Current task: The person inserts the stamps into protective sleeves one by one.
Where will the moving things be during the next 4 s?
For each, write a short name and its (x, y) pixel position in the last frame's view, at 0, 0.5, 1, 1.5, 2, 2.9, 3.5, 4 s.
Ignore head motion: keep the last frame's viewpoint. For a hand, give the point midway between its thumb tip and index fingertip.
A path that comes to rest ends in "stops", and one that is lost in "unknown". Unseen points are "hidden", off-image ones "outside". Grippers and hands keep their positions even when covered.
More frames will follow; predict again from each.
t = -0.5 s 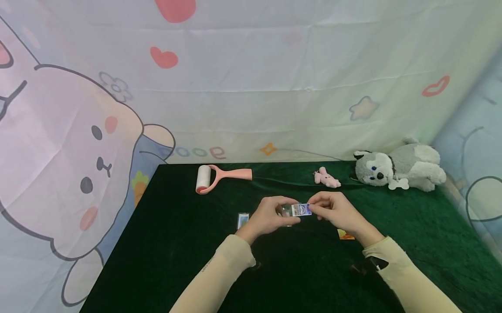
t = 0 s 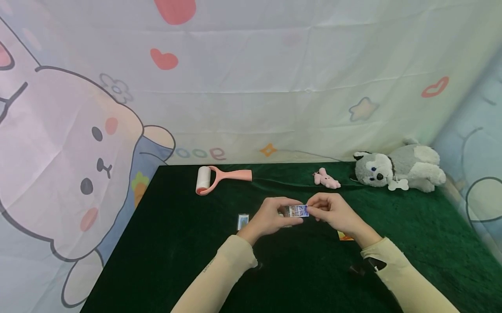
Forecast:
blue and white picture stamp: (299, 211) (297, 211) (297, 210) (300, 211) (305, 216) stops
clear plastic stamp sleeve: (293, 211) (294, 211) (295, 210) (299, 212) (305, 216) stops
left hand: (297, 209) (297, 209) (298, 208) (299, 208) (298, 209) (298, 211) (301, 206) (309, 205)
right hand: (302, 204) (302, 205) (301, 203) (303, 203) (309, 201) (313, 202) (323, 206) (337, 224)

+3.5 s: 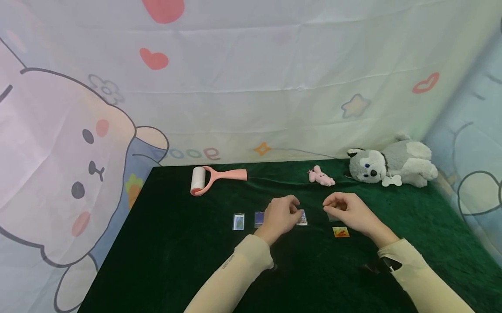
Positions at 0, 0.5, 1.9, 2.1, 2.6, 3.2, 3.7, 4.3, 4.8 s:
yellow and orange stamp: (340, 232) (340, 232) (341, 232) (341, 232) (341, 232) (344, 230) (345, 219) (344, 205) (332, 199)
clear plastic stamp sleeve: (335, 217) (335, 217) (335, 217) (335, 217) (336, 215) (335, 214) (333, 209) (327, 207) (315, 204)
left hand: (297, 204) (303, 203) (327, 203) (329, 206) (331, 209) (331, 209) (329, 207) (321, 201) (309, 199)
right hand: (318, 203) (331, 221) (335, 227) (335, 227) (335, 227) (338, 226) (337, 218) (336, 204) (328, 197)

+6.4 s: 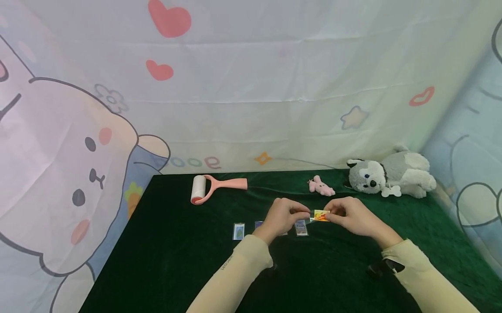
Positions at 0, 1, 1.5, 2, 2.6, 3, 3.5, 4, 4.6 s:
yellow and orange stamp: (322, 216) (319, 217) (318, 215) (316, 217) (313, 218) (313, 219) (315, 219) (324, 223) (323, 228)
clear plastic stamp sleeve: (311, 217) (311, 217) (310, 217) (311, 218) (311, 219) (312, 219) (315, 219) (324, 223) (323, 228)
left hand: (304, 211) (306, 210) (304, 208) (305, 209) (307, 210) (307, 210) (309, 211) (314, 217) (312, 222)

